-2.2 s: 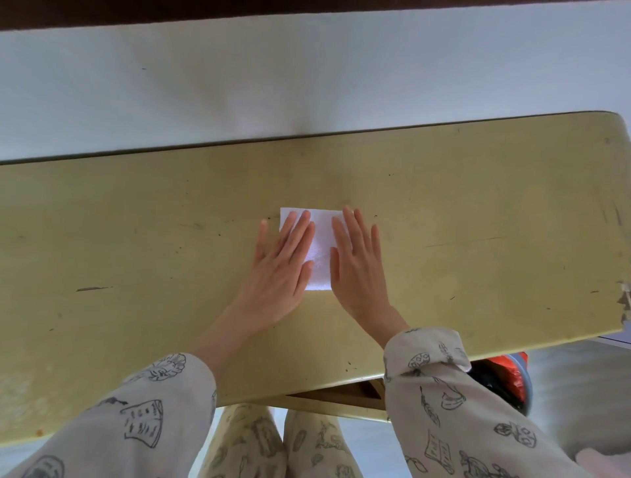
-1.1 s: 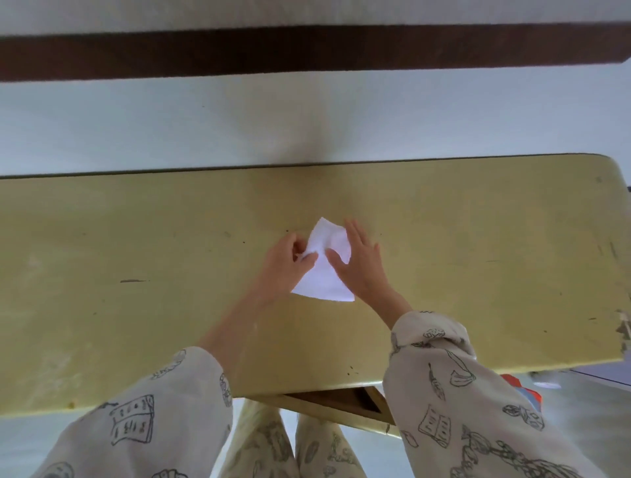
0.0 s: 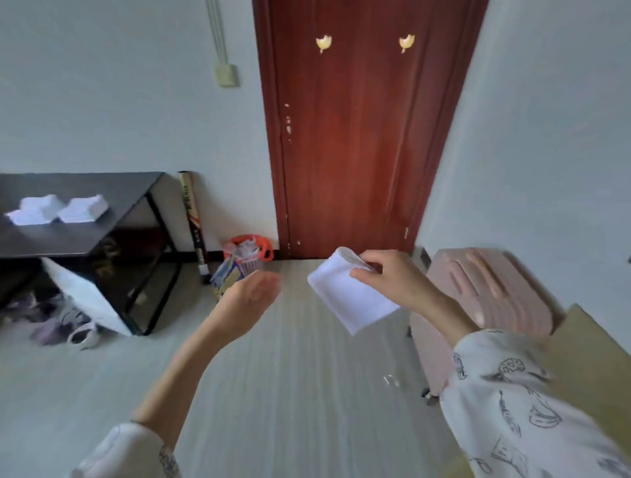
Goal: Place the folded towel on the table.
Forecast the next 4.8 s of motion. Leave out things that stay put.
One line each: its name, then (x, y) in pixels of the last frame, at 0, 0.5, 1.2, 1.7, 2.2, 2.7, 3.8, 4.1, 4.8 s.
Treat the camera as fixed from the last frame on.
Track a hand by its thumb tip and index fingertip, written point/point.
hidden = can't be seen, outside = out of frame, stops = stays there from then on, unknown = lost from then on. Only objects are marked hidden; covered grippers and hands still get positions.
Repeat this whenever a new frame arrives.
folded white towel: (350, 291) (120, 214) outside (31, 198) (73, 203) (77, 206) stops
left hand: (280, 287)/(284, 283) (67, 236)/(74, 231) outside (15, 194)/(18, 198) (60, 197)/(64, 201) (66, 200)/(70, 200) (78, 209)/(80, 205) (62, 200)/(66, 208) (52, 212)/(63, 219)
right hand: (352, 270)/(373, 279) (119, 200)/(134, 201) outside (38, 187)/(42, 192) (84, 193)/(88, 200) (89, 199)/(92, 202) (86, 208)/(95, 204) (95, 196)/(109, 202) (82, 190)/(90, 196)

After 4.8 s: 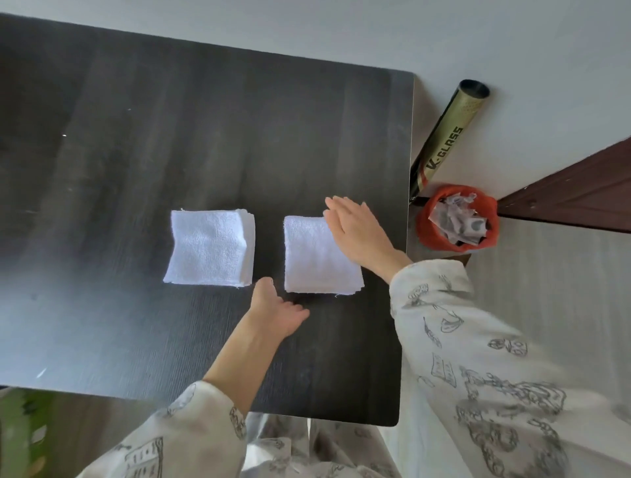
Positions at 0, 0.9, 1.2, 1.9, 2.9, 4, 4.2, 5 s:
folded white towel: (320, 253) (323, 253) (321, 240) (320, 93) (298, 56) (292, 57) stops
stack of white towels: (321, 256) (323, 256) (321, 244) (320, 102) (298, 68) stops
left hand: (280, 282)/(293, 284) (288, 267)/(297, 267) (293, 252)/(302, 253) (298, 109)/(304, 104) (260, 67)/(276, 78) (188, 252)/(189, 225) (192, 259)/(194, 229) (173, 235)/(159, 217)
right hand: (332, 211)/(331, 208) (363, 252)/(354, 266) (360, 244)/(344, 253) (356, 109)/(341, 116) (327, 74)/(314, 76) (237, 244)/(235, 218) (224, 258)/(233, 232) (244, 232)/(253, 202)

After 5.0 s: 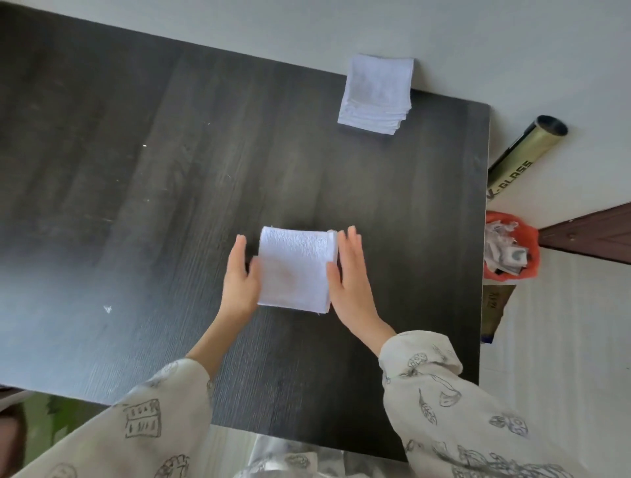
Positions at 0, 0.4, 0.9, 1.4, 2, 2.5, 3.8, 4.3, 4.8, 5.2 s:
stack of white towels: (296, 270) (297, 271) (293, 268) (282, 208) (290, 117) (296, 98) (314, 81) (313, 74) stops
left hand: (256, 256)/(239, 236) (260, 258)/(275, 267) (252, 270)/(257, 277) (249, 203)/(261, 214) (246, 134)/(255, 130) (269, 114)/(275, 105) (295, 71)/(278, 58) (327, 109)/(327, 98) (327, 94)/(325, 95) (331, 99)/(326, 102)
right hand: (333, 261)/(341, 229) (333, 257)/(315, 269) (326, 253)/(313, 268) (314, 192)/(299, 209) (331, 135)/(319, 142) (327, 129)/(322, 136) (407, 87)/(407, 96) (369, 135)/(359, 137) (331, 113)/(332, 115) (331, 111)/(332, 113)

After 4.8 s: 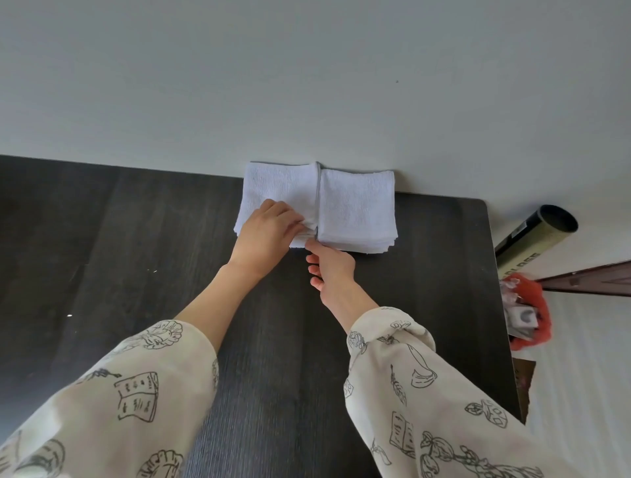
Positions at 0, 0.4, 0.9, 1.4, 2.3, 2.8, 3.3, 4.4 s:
left hand: (299, 224)/(297, 222) (304, 233)/(298, 230) (296, 230)/(294, 229) (294, 236)/(294, 233) (293, 235)/(292, 234) (305, 237)/(299, 225) (305, 214)/(303, 192) (314, 210)/(315, 177)
right hand: (306, 246)/(308, 251) (305, 244)/(307, 249) (304, 241)/(306, 250) (305, 244)/(308, 248) (310, 247)/(309, 244) (316, 252)/(311, 249) (324, 258)/(320, 257) (335, 204)/(338, 181)

